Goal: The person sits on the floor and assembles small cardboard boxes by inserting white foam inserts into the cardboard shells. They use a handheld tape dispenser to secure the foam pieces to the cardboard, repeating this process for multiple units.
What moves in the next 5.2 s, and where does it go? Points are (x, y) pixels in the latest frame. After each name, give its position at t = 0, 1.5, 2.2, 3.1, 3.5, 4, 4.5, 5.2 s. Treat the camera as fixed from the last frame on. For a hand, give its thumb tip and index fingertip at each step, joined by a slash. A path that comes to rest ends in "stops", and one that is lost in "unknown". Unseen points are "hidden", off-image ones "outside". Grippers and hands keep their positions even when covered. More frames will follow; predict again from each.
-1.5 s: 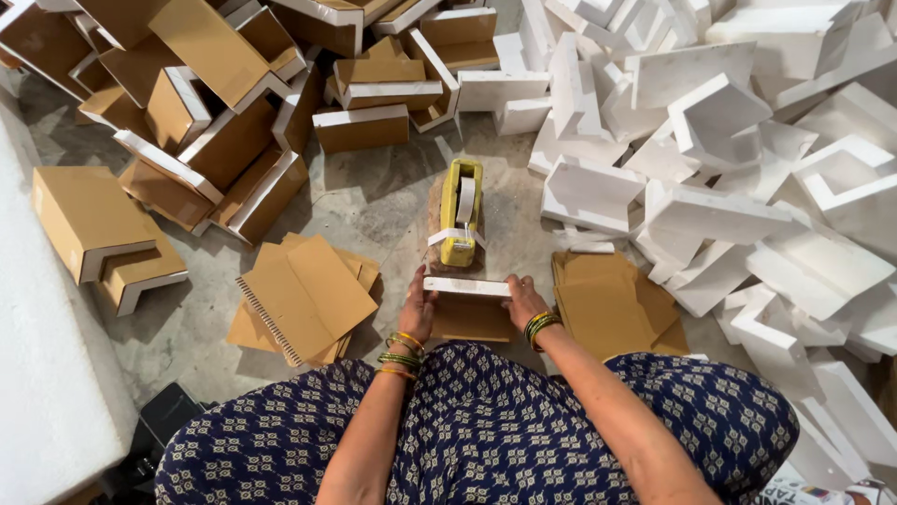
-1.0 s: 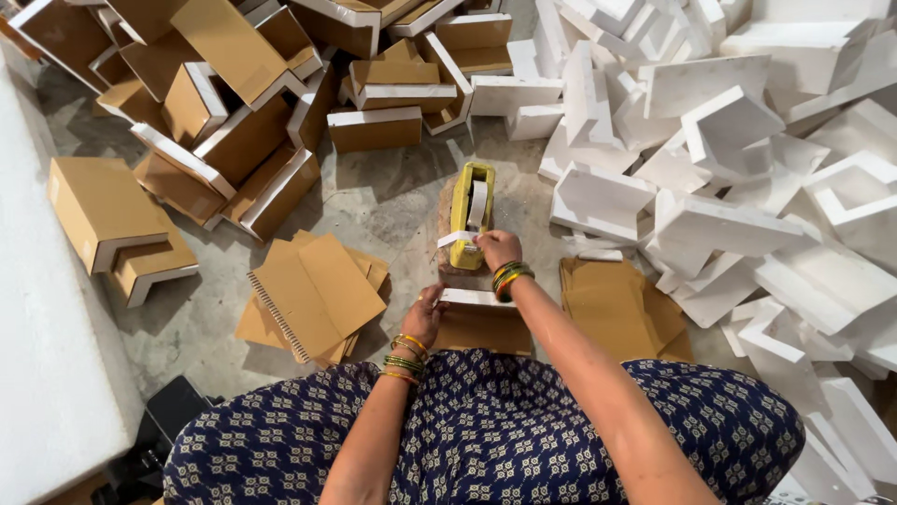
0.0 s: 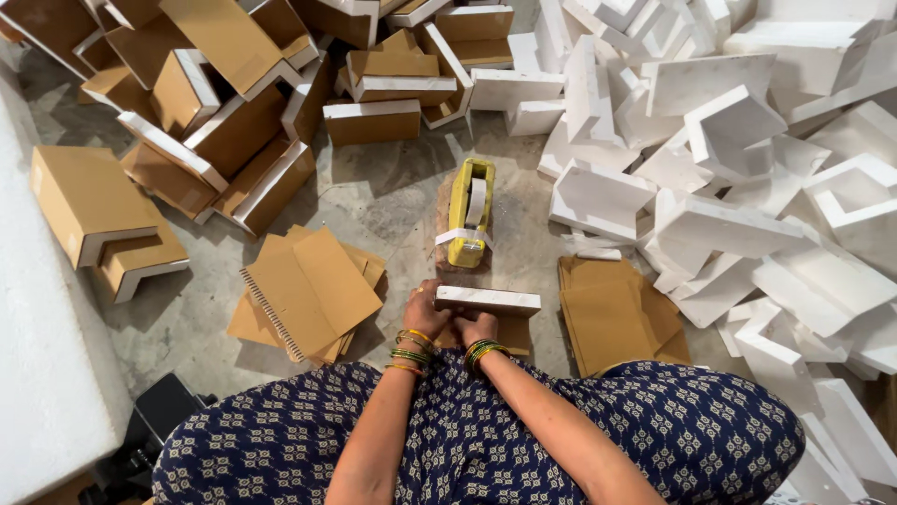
cardboard-covered foam corner: (486, 314) (489, 319) (473, 298) (458, 305) (454, 310) (429, 309) (432, 314) (429, 317)
strip of tape: hidden hidden hidden (488, 243) (488, 243) (488, 243) (478, 237) (471, 316)
left hand: (447, 309)/(441, 281) (461, 315)/(449, 284) (448, 299)/(435, 267) (380, 264)/(416, 254) (399, 270)/(415, 272) (471, 307)/(465, 285) (468, 309)/(464, 288) (469, 317)/(456, 290)
right hand: (452, 317)/(453, 315) (455, 299)/(457, 292) (487, 286)/(495, 277) (509, 277)/(494, 273) (475, 312)/(482, 292) (460, 314)/(477, 291) (472, 239)/(477, 239) (466, 321)/(467, 318)

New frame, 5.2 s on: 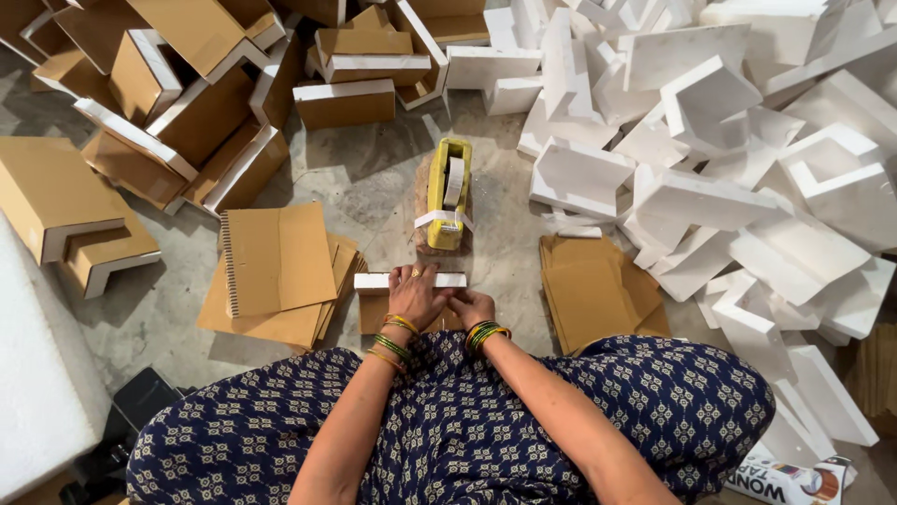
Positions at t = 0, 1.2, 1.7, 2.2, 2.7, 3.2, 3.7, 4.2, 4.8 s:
cardboard-covered foam corner: (409, 297) (421, 296) (456, 290) (462, 298) (472, 295) (469, 294) (468, 292) (469, 300) (524, 310)
strip of tape: (464, 220) (464, 220) (464, 220) (447, 218) (431, 309) (441, 298) (447, 254) hidden hidden
left hand: (448, 295)/(434, 269) (464, 287)/(444, 266) (422, 276)/(424, 253) (427, 288)/(430, 268) (427, 286)/(432, 263) (431, 285)/(432, 262) (432, 284)/(428, 261) (440, 291)/(433, 256) (424, 304)/(415, 266)
right hand: (447, 300)/(448, 298) (482, 282)/(473, 261) (499, 286)/(492, 270) (450, 213)/(450, 215) (431, 311)/(432, 305) (441, 297)/(446, 296) (449, 254)/(450, 255) (444, 262)/(451, 268) (561, 292)/(560, 275)

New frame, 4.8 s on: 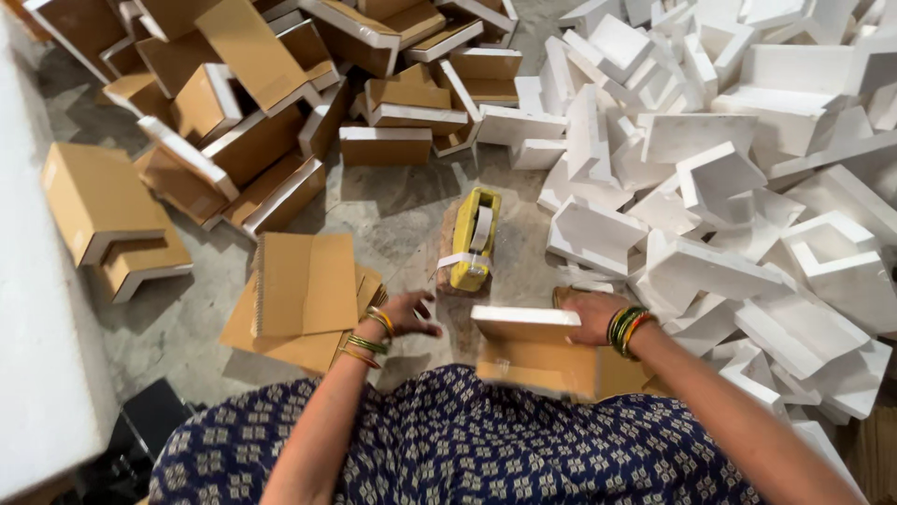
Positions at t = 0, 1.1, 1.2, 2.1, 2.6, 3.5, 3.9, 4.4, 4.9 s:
cardboard sheet with corrugated edge: (304, 285) (296, 252) (314, 205) (415, 279) (469, 286) (430, 332) (428, 338) (429, 328) (437, 307)
white L-shaped foam piece: (705, 276) (705, 276) (700, 266) (451, 334) (434, 348) (429, 303) (428, 309) (427, 294) (429, 334)
left hand: (438, 335)/(431, 298) (322, 265)/(313, 259) (311, 241)/(310, 240) (381, 290)/(377, 296) (415, 347)/(395, 344) (399, 326)/(387, 303) (398, 327)/(390, 312) (399, 324)/(378, 289) (396, 327)/(406, 301)
right hand: (572, 337)/(573, 320) (597, 293)/(603, 281) (621, 262)/(620, 239) (454, 291)/(485, 232) (505, 286)/(509, 281) (464, 316)/(483, 306) (460, 323)/(466, 302) (468, 311)/(481, 299) (492, 306)/(481, 306)

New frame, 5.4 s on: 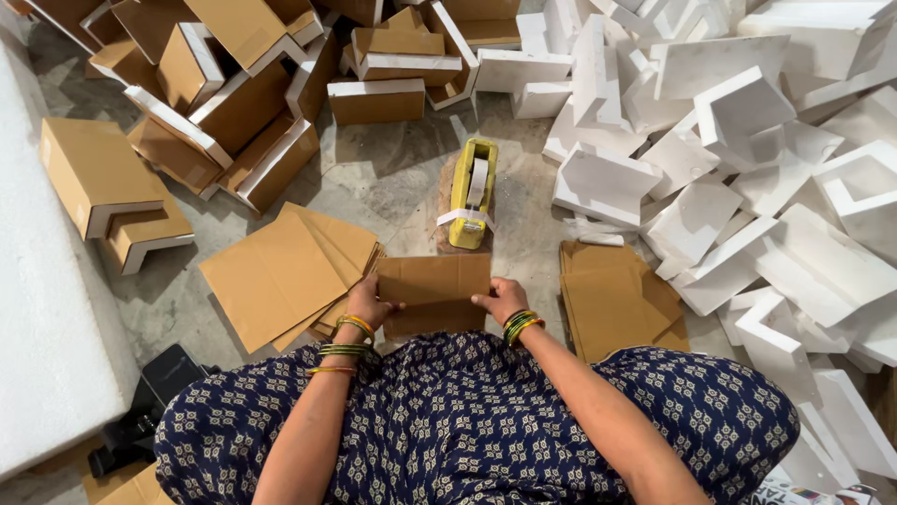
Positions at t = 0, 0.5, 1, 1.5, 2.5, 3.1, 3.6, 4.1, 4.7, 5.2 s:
cardboard sheet with corrugated edge: (433, 293) (431, 284) (435, 302) (438, 298) (496, 251) (360, 250) (234, 310) (217, 312) stops
white L-shaped foam piece: (433, 294) (433, 281) (437, 277) (440, 275) (403, 301) (222, 103) (167, 127) (186, 127) (338, 182) (462, 292)
plain brown cardboard sheet: (273, 279) (273, 279) (273, 279) (273, 279) (273, 279) (273, 279) (273, 279) (288, 259) (373, 253) (452, 225)
left hand: (400, 300)/(392, 278) (393, 281)/(377, 273) (396, 282)/(393, 254) (403, 282)/(397, 265) (363, 286)/(366, 268) (234, 190)/(237, 177) (209, 208)/(210, 199) (218, 207)/(219, 197) (281, 224)/(276, 209) (409, 268)/(411, 244)
right hand: (474, 299)/(482, 296) (470, 284)/(495, 268) (471, 300)/(478, 274) (469, 294)/(473, 270) (550, 252)/(555, 239) (413, 244)/(415, 235) (316, 289)/(328, 244) (301, 306)/(323, 255) (442, 222)/(437, 200) (525, 241)/(520, 244)

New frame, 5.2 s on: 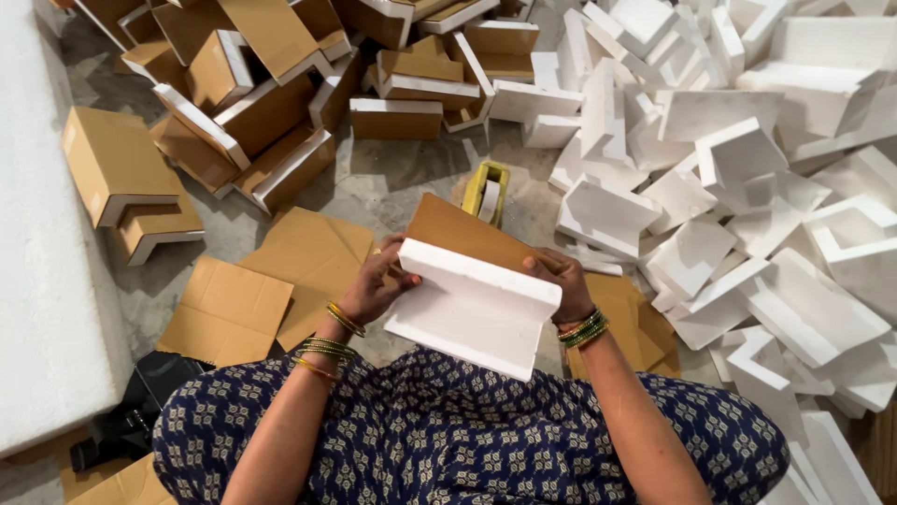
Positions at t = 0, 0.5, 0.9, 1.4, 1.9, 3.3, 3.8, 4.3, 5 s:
white L-shaped foam piece: (471, 307) (431, 270) (463, 320) (445, 301) (440, 289) (453, 300) (470, 310) (486, 297) (476, 300)
plain brown cardboard sheet: (469, 241) (528, 278) (489, 250) (482, 236) (469, 219) (451, 274) (450, 282) hidden hidden
left hand: (420, 282)/(422, 259) (382, 253)/(383, 240) (426, 299)/(429, 276) (407, 277)/(409, 260) (399, 261)/(395, 246) (423, 293)/(441, 272) (452, 315)/(426, 279) (455, 311)/(429, 302) outside
right hand: (531, 263)/(526, 266) (539, 253)/(536, 258) (529, 255)/(524, 260) (526, 294)/(515, 242) (499, 303)/(517, 231) (480, 316)/(477, 273) (490, 303)/(485, 282) (486, 294)/(489, 278) (483, 294)/(483, 271)

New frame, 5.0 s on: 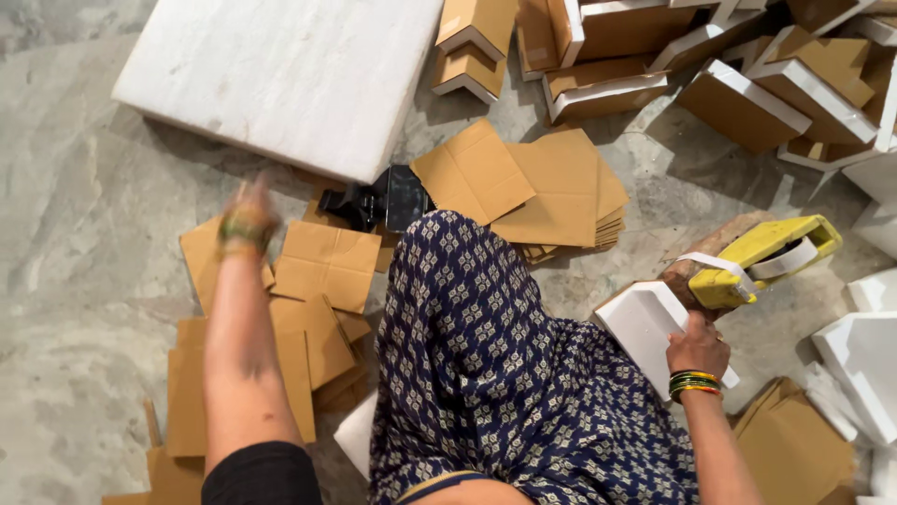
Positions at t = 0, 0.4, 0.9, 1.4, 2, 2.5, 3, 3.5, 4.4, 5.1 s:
white L-shaped foam piece: (659, 334) (656, 333) (651, 326) (652, 335) (638, 332) (665, 308) (628, 330) (639, 326) (641, 321) (644, 316)
small folded cardboard sheet: (214, 261) (219, 243) (109, 446) (199, 359) (295, 262) (676, 344) (657, 348) (678, 341) (682, 335) (643, 344)
cross-creased cardboard sheet: (327, 265) (327, 265) (327, 265) (361, 237) (484, 161) stops
wide creased cardboard sheet: (241, 393) (241, 393) (241, 393) (279, 296) (340, 195) (389, 186) (389, 186) (389, 186) (389, 186) hidden
left hand: (275, 214)/(261, 181) (241, 287)/(223, 262) (138, 415)/(148, 425) (242, 349)/(241, 352) (323, 270)/(320, 270) (588, 301)/(599, 297) (602, 319)/(614, 312) (614, 320)/(618, 307) (637, 305)/(620, 297) (597, 305)/(590, 298)
right hand: (673, 335)/(693, 317) (670, 330)/(691, 311) (666, 328)/(688, 310) (666, 334)/(686, 314) (660, 335)/(676, 314) (671, 340)/(693, 329) (755, 352)/(729, 335) (674, 366)/(714, 359) (677, 351)/(706, 352) (654, 350)/(707, 369)

